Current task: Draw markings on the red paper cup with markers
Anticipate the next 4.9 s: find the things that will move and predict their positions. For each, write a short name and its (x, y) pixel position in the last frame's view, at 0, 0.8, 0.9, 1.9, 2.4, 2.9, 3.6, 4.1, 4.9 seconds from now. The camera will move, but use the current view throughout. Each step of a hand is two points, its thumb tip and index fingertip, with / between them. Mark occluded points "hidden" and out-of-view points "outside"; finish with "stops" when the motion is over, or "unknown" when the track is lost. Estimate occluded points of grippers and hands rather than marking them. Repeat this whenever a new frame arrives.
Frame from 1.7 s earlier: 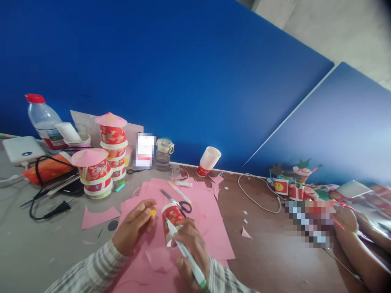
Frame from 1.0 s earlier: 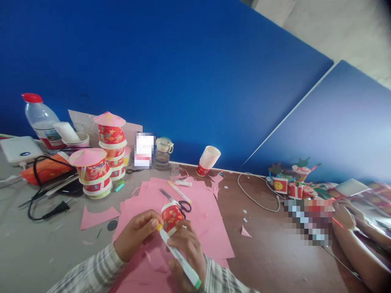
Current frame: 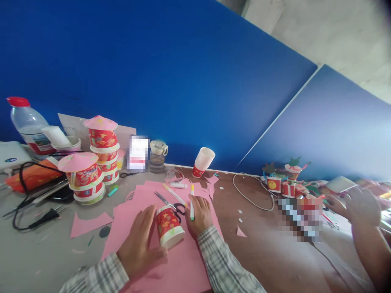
red patterned paper cup: (169, 225) (163, 223) (162, 223) (157, 225) (157, 228) (157, 228) (154, 221) (160, 219) (161, 224)
white marker with yellow end: (175, 194) (175, 194) (175, 194) (170, 191) (184, 208) (184, 214) (184, 223) (185, 230) (181, 233)
left hand: (165, 253)/(154, 208) (162, 250)/(152, 206) (161, 250)/(152, 206) (161, 244)/(156, 206) (160, 247)/(154, 204) (159, 248)/(153, 205) (165, 238)/(153, 201) (163, 242)/(152, 204) (164, 262)/(152, 205)
right hand: (186, 207)/(188, 196) (179, 213)/(186, 198) (181, 211)/(188, 197) (176, 196)/(173, 191) (187, 204)/(178, 203) unknown

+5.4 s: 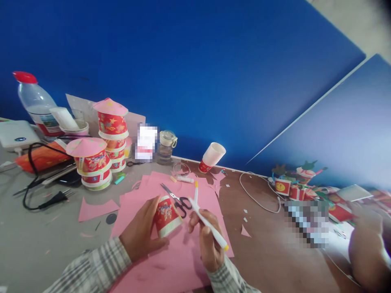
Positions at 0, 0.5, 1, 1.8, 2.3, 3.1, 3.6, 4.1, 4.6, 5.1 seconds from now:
white marker with yellow end: (209, 225) (199, 229) (196, 227) (197, 226) (199, 224) (197, 222) (193, 222) stops
right hand: (206, 229)/(197, 213) (199, 228)/(187, 222) (193, 224)/(183, 219) (195, 223)/(185, 221) (195, 220)/(185, 222) (195, 216)/(184, 222) (190, 218)/(181, 220) (189, 223)/(182, 223) stops

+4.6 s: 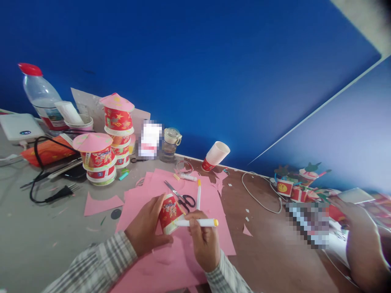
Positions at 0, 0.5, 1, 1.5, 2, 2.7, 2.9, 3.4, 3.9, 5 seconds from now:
white marker with yellow end: (197, 223) (198, 222) (199, 222) (195, 222) (198, 223) (202, 220) (204, 219) (202, 212) (202, 216) (201, 221)
right hand: (192, 219)/(186, 219) (193, 219)/(186, 219) (194, 218)/(187, 220) (190, 219)/(184, 219) (193, 219)/(186, 219) (198, 216)/(190, 219) (201, 215)/(192, 218) (202, 212)/(194, 202) (193, 216)/(190, 213) (191, 221)/(186, 219)

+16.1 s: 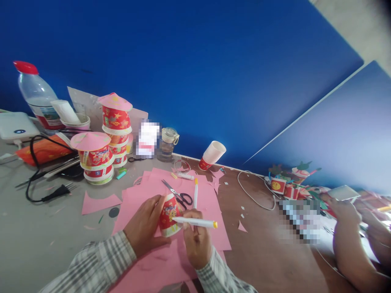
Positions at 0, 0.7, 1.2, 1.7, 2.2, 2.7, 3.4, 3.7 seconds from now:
white marker with yellow end: (195, 221) (200, 217) stops
right hand: (186, 222)/(182, 219) (192, 216)/(188, 214) (190, 217)/(187, 215) unknown

